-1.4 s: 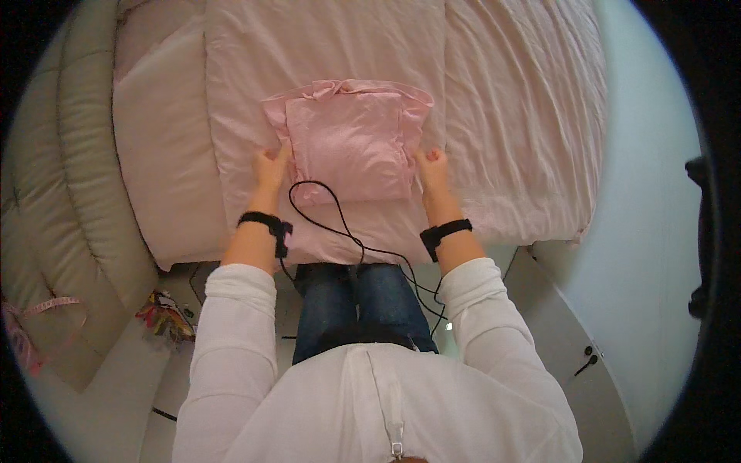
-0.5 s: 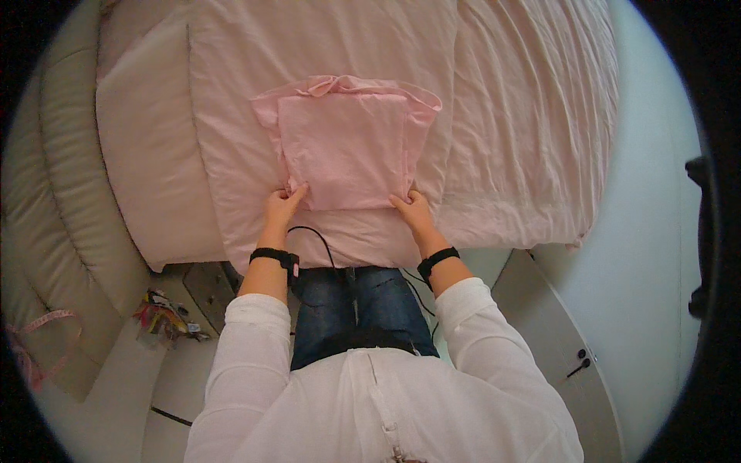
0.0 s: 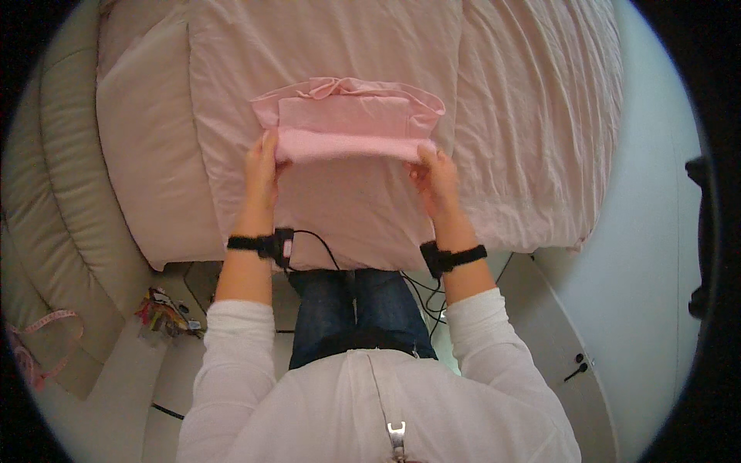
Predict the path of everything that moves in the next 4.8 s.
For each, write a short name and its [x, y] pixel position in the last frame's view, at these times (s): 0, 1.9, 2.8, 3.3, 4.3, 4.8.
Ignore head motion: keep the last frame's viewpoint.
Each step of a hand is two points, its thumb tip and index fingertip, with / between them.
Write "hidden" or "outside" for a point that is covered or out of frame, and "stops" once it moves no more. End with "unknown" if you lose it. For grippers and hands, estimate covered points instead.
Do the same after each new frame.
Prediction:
pink folded garment: [350, 122] [146, 1] [146, 1] [146, 1] hidden hidden
small pink and black item: hidden hidden hidden [181, 336] [191, 316] [182, 328]
left hand: [273, 133]/[281, 134] [70, 56]/[62, 73] [219, 319]/[224, 310] [214, 327]/[217, 321] [200, 304]/[199, 310] [189, 324]/[192, 324]
right hand: [423, 149]/[420, 146] [143, 14]/outside [254, 246]/[258, 239] [209, 285]/[215, 279] [227, 305]/[228, 302] [197, 321]/[200, 318]

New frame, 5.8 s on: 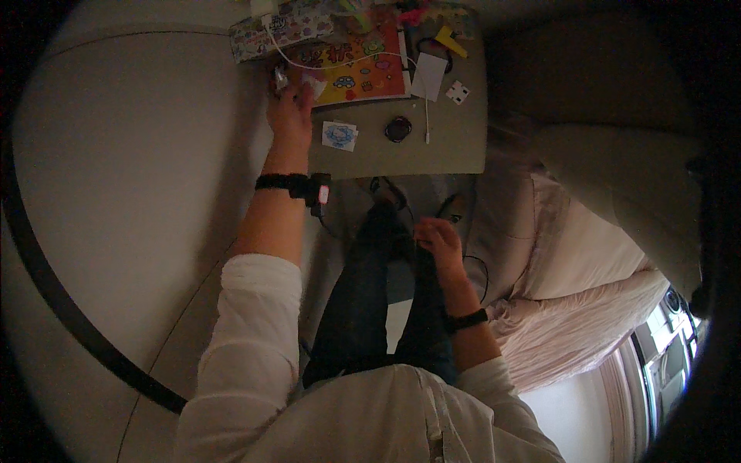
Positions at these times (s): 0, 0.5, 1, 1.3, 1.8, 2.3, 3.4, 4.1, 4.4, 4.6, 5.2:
white card with blue drawing: [339, 135] [339, 135] [349, 139] [361, 121] [363, 63] stops
small round black gadget: [397, 128] [397, 128] [397, 128] [397, 128] [397, 128] [402, 128] [333, 135] stops
white charging cable: [380, 53] [380, 53] [380, 53] [380, 53] [380, 53] [380, 53] [388, 73] stops
left hand: [290, 85]/[283, 80] [291, 105]/[284, 99] [339, 145]/[323, 143] [343, 127]/[334, 129] [371, 152]/[363, 148] [406, 139]/[393, 119] [348, 131]/[338, 129] [333, 147]/[310, 135] [355, 153]/[332, 139] [361, 160]/[338, 144] [382, 201]/[380, 193]
right hand: [429, 225]/[423, 221] [432, 226]/[427, 223] [439, 231]/[434, 227] [440, 229]/[434, 226] [438, 229]/[432, 228] [427, 213]/[426, 208] [348, 128]/[356, 127] [452, 105]/[471, 104] [442, 96]/[461, 93] [442, 93]/[453, 87] [474, 236]/[469, 230]

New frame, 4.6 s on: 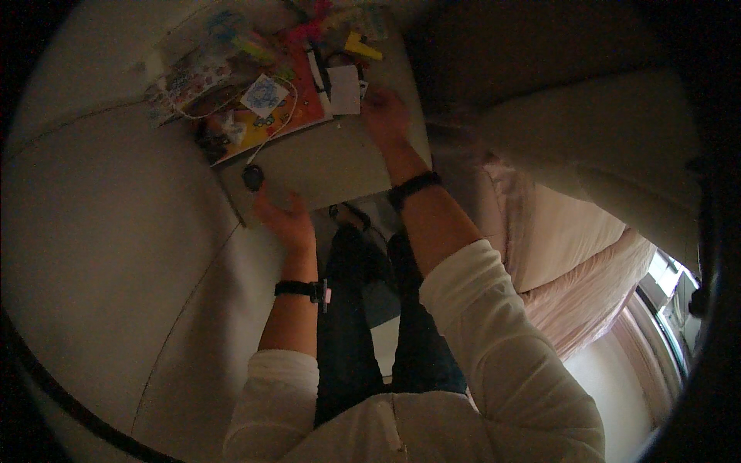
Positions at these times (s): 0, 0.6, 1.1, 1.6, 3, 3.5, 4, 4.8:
left hand: [292, 193]/[264, 183] [316, 232]/[315, 223] [439, 293]/[441, 274] [609, 229]/[606, 221] [536, 371]/[532, 364] [496, 391]/[494, 387] [488, 391]/[485, 388] [478, 375]/[485, 370]
right hand: [359, 101]/[372, 91] [422, 245]/[417, 240] [542, 339]/[541, 331] [548, 380]/[550, 373] [485, 427]/[484, 424] [459, 431]/[458, 429] [464, 412]/[464, 409] [457, 397]/[458, 392]

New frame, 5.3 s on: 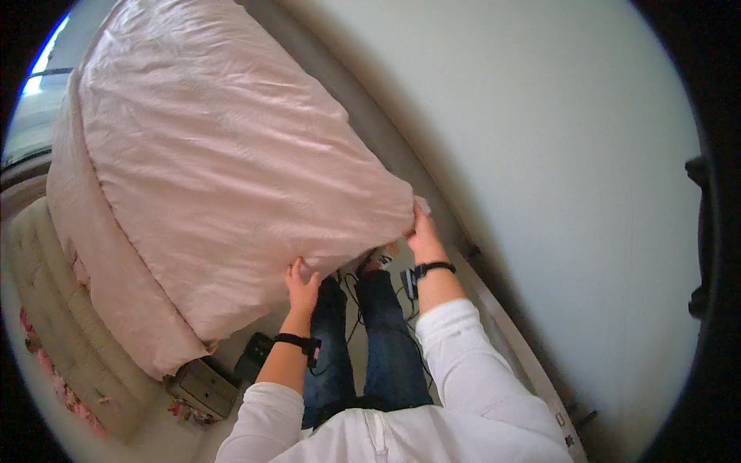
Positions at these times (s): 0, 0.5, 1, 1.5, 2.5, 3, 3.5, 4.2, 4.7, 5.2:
pink duvet: [208, 174] [163, 198] [163, 198] [163, 198] [163, 198] [163, 198] [163, 198] hidden hidden hidden
left hand: [318, 274]/[300, 257] [330, 290]/[324, 278] [359, 385]/[367, 367] [461, 447]/[459, 439] outside/[530, 461] [557, 439]/[556, 436] [595, 408]/[593, 405] [648, 338]/[648, 334] [687, 269]/[686, 264] [694, 179]/[691, 174]
right hand: [417, 197]/[407, 199] [444, 261]/[442, 262] [410, 437]/[403, 429] [443, 462]/[442, 457] outside outside [555, 462]/outside [643, 372]/[644, 370] [682, 304]/[681, 304] unknown

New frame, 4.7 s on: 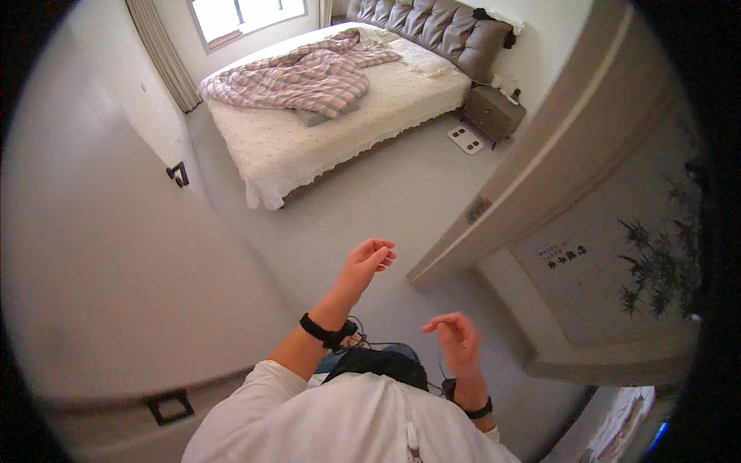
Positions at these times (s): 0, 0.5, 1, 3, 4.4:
gray quilted pillow: [318, 116] [318, 116] [318, 116] [324, 28] [209, 54]
left hand: [386, 250]/[393, 248] [295, 146]/[300, 146] [265, 129]/[268, 130] [267, 95]/[276, 99] [188, 88]/[202, 91]
right hand: [439, 326]/[433, 325] [382, 136]/[378, 140] [371, 85]/[367, 87] [336, 45]/[334, 47] [229, 59]/[235, 49]

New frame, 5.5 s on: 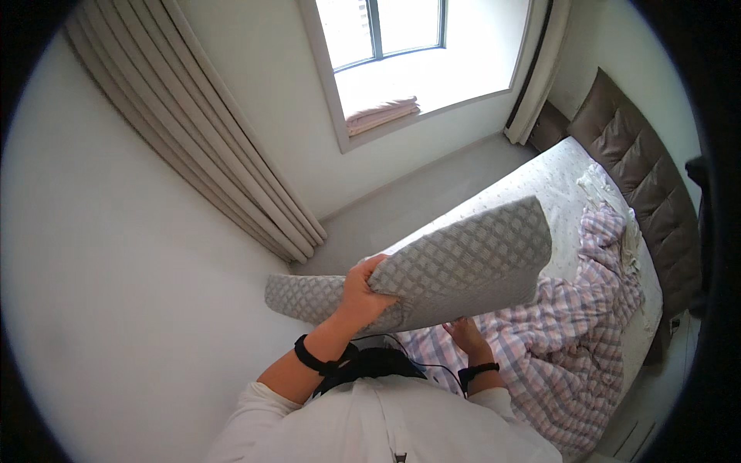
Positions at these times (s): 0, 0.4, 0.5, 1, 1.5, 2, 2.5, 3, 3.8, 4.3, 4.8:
gray quilted pillow: [457, 269] [428, 149] [425, 139] [429, 109] [381, 52] [359, 76] [406, 61] [406, 61] hidden hidden hidden
left hand: [403, 296]/[404, 271] [369, 177]/[373, 152] [375, 160]/[382, 138] [399, 139]/[403, 124] [354, 77]/[341, 75] [342, 118]/[322, 122] [436, 82]/[434, 76] [533, 103]/[535, 105] [566, 113]/[565, 117] [573, 144]/[569, 147] [601, 177]/[594, 181]
right hand: [446, 326]/[447, 315] [452, 261]/[457, 253] [456, 254]/[461, 251] [482, 183]/[487, 198] [423, 71]/[426, 79] [385, 104]/[391, 104] [446, 117]/[445, 123] [521, 157]/[519, 165] [550, 154]/[545, 157] [595, 189]/[591, 207] [587, 203]/[589, 220]

